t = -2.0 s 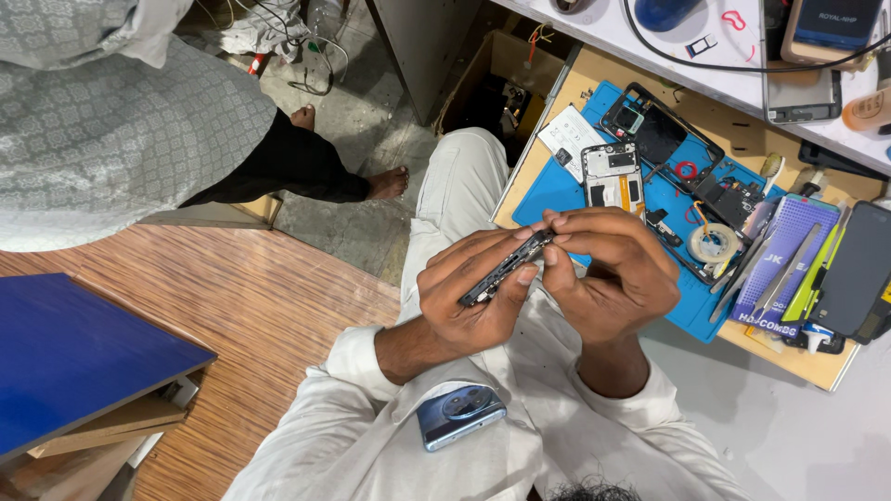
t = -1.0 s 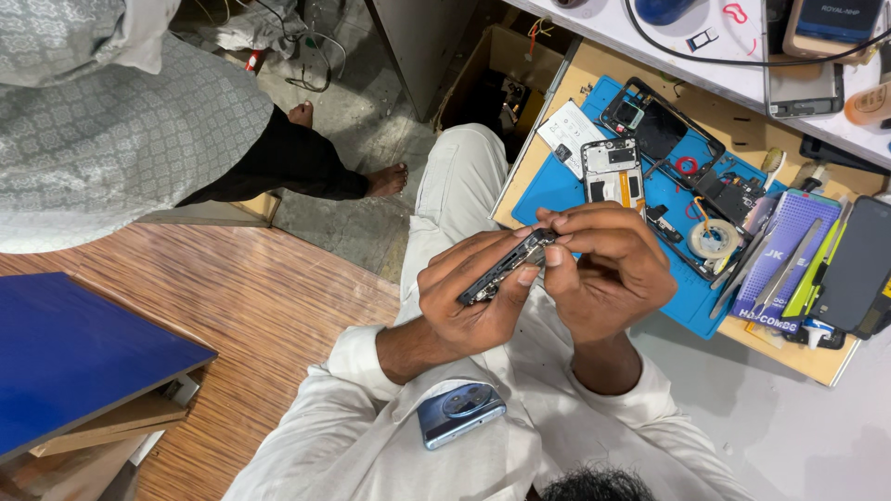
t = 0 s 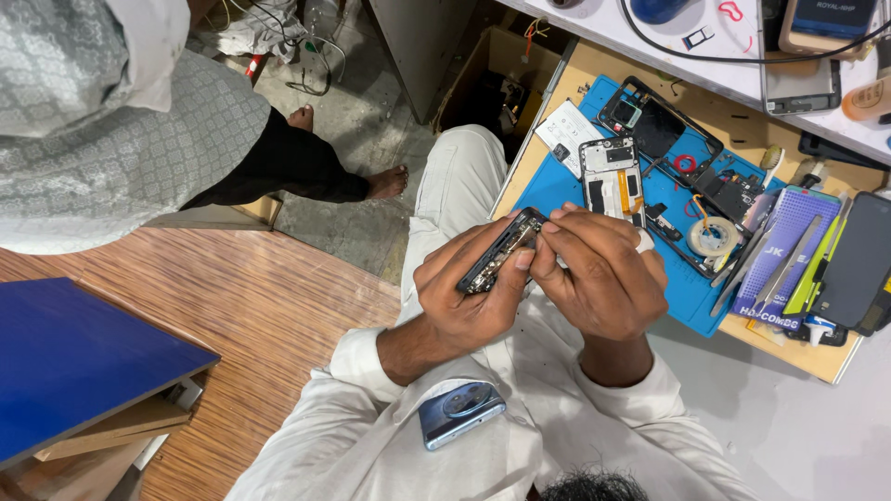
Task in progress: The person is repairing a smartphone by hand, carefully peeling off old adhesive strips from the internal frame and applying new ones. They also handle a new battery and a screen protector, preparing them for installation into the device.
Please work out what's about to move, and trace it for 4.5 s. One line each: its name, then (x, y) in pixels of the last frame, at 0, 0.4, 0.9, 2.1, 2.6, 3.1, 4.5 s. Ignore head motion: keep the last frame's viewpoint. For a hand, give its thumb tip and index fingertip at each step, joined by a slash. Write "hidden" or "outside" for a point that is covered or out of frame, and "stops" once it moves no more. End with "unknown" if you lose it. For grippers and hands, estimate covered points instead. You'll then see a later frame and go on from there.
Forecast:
smartphone frame with circuit board: (505, 256) (508, 254) (504, 253) (469, 259) (468, 269) (468, 272) (496, 243)
left hand: (527, 249)/(512, 214) (528, 248)/(512, 209) (524, 250)/(509, 209) (505, 249)/(450, 236) (504, 265)/(445, 252) (510, 267)/(448, 258) (490, 210)/(459, 186)
right hand: (530, 227)/(553, 225) (526, 225)/(557, 222) (521, 230)/(552, 228) (501, 234)/(521, 240) (513, 259)/(534, 249) (519, 254)/(536, 241) (524, 225)/(534, 203)

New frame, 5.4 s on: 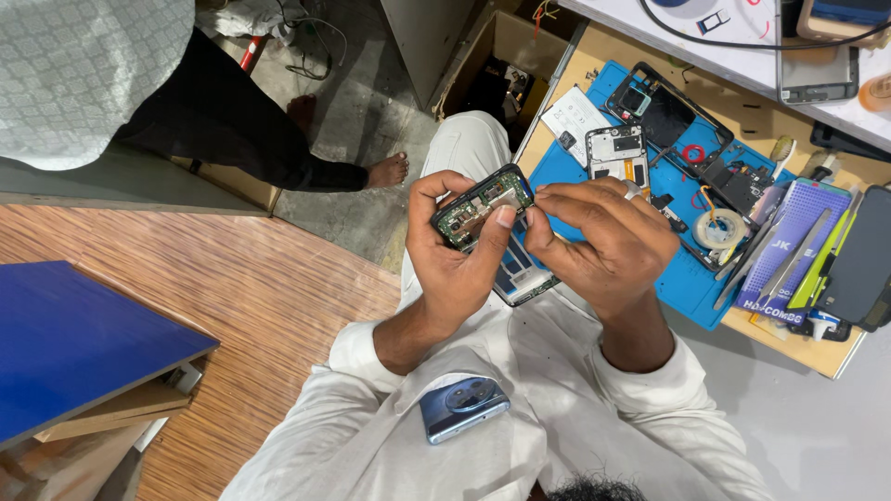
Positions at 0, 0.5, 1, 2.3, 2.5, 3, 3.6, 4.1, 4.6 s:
smartphone frame with circuit board: (498, 235) (504, 237) (506, 241) (512, 249) (513, 250) (512, 251) (524, 256) (526, 263) (525, 269)
left hand: (505, 213)/(469, 187) (503, 211)/(469, 184) (499, 201)/(473, 174) (480, 242)/(500, 166) (481, 251)/(499, 171) (458, 230)/(494, 176) (444, 208)/(493, 172) (502, 214)/(505, 169) (503, 221)/(510, 170)
right hand: (522, 208)/(544, 201) (543, 204)/(547, 196) (548, 207)/(546, 190) (525, 212)/(535, 204) (525, 209)/(537, 204) (544, 211)/(546, 203) (559, 225)/(554, 205) (563, 227)/(557, 208) (562, 227)/(558, 221)

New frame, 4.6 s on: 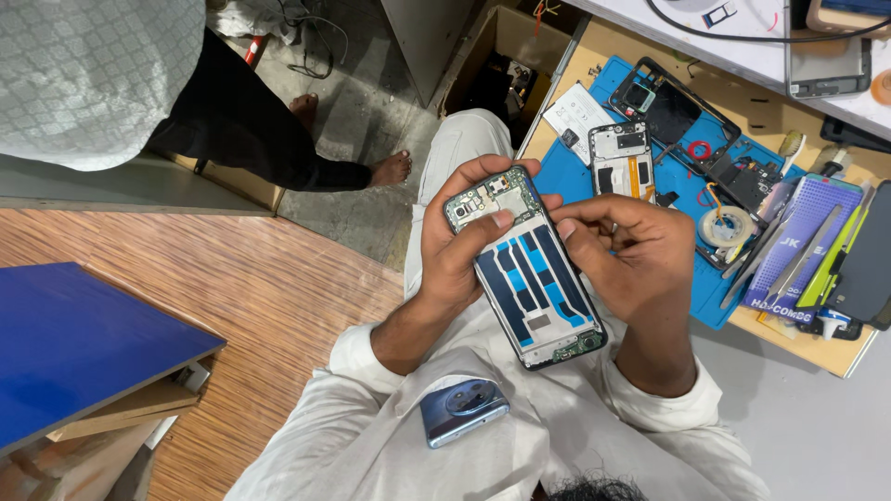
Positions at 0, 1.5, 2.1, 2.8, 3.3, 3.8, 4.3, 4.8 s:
smartphone frame with circuit board: (525, 266) (516, 260) (513, 257) (517, 258) (520, 255) (519, 255) (520, 256) (517, 250)
left hand: (502, 217)/(509, 166) (517, 244)/(508, 210) (514, 242)/(505, 204) (521, 249)/(511, 213) (517, 240)/(504, 201) (520, 240)/(508, 204) (523, 240)/(513, 200) (512, 228)/(504, 184)
right hand: (562, 223)/(558, 217) (552, 228)/(560, 219) (551, 233)/(559, 221) (547, 232)/(562, 224) (552, 232)/(563, 222) (548, 228)/(564, 223) (545, 221)/(566, 222) (551, 215)/(559, 208)

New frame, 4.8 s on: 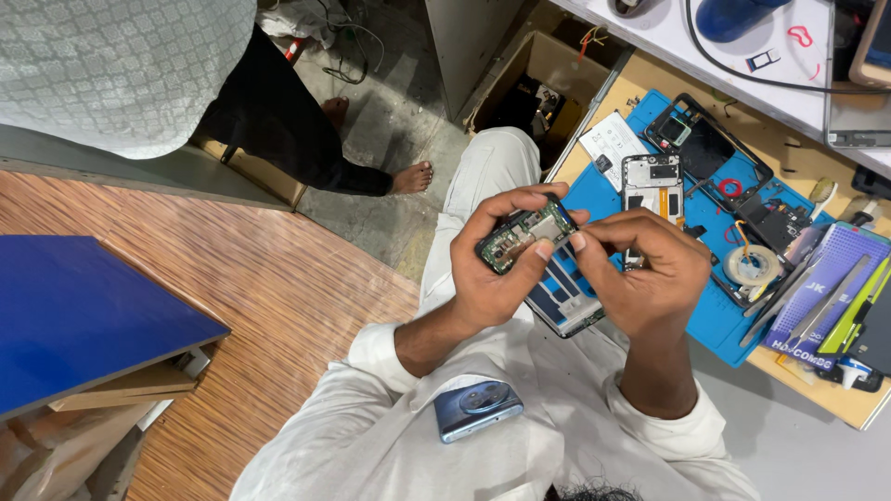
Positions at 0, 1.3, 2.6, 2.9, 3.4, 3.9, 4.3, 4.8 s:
smartphone frame with circuit board: (546, 264) (542, 239) (541, 220) (546, 220) (547, 217) (541, 213) (539, 216) (543, 203)
left hand: (544, 243)/(540, 200) (527, 213)/(516, 176) (524, 186)/(512, 152) (524, 186)/(513, 152) (516, 178)/(505, 145) (512, 181)/(497, 151) (513, 186)/(499, 156) (479, 172)/(505, 114)
right hand: (582, 234)/(590, 228) (579, 234)/(590, 210) (628, 257)/(612, 240) (642, 268)/(625, 245) (631, 279)/(628, 242) (600, 274)/(625, 232) (614, 262)/(622, 237) (617, 252)/(629, 225)

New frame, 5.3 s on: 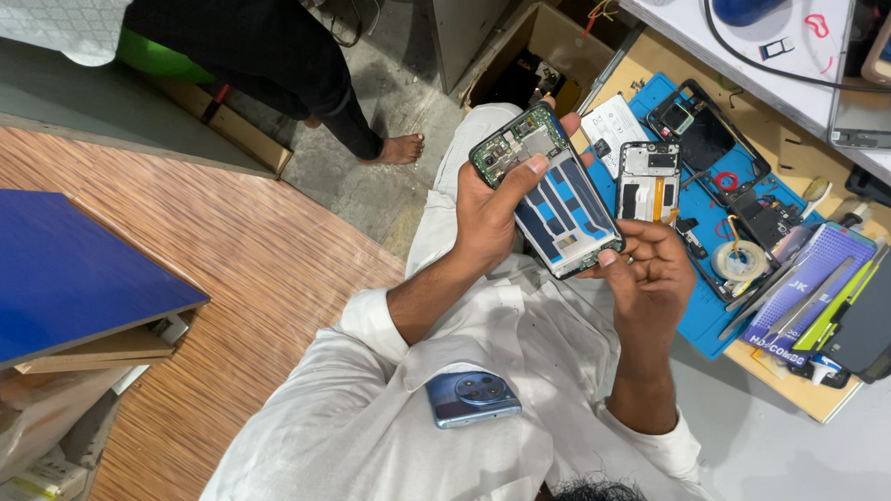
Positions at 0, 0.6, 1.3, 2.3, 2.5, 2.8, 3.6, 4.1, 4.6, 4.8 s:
smartphone frame with circuit board: (548, 191) (547, 211) (576, 269) (649, 253) (721, 252) (734, 256) (610, 239) (613, 258) (612, 227) (595, 229)
left hand: (540, 161)/(550, 115) (552, 180)/(566, 154) (587, 256)/(599, 242) (607, 246)/(625, 179) (566, 184)/(602, 168) (553, 179)/(589, 174) (584, 252)/(611, 195) (605, 232)/(620, 209) (604, 181)/(618, 168) (594, 175)/(605, 175)
right hand: (605, 248)/(620, 222) (601, 249)/(629, 210) (595, 235)/(617, 204) (642, 294)/(659, 192) (770, 297)/(704, 211) (789, 300)/(719, 216) (582, 293)/(622, 202) (608, 306)/(623, 239) (837, 290)/(856, 292) (808, 238)/(848, 266)

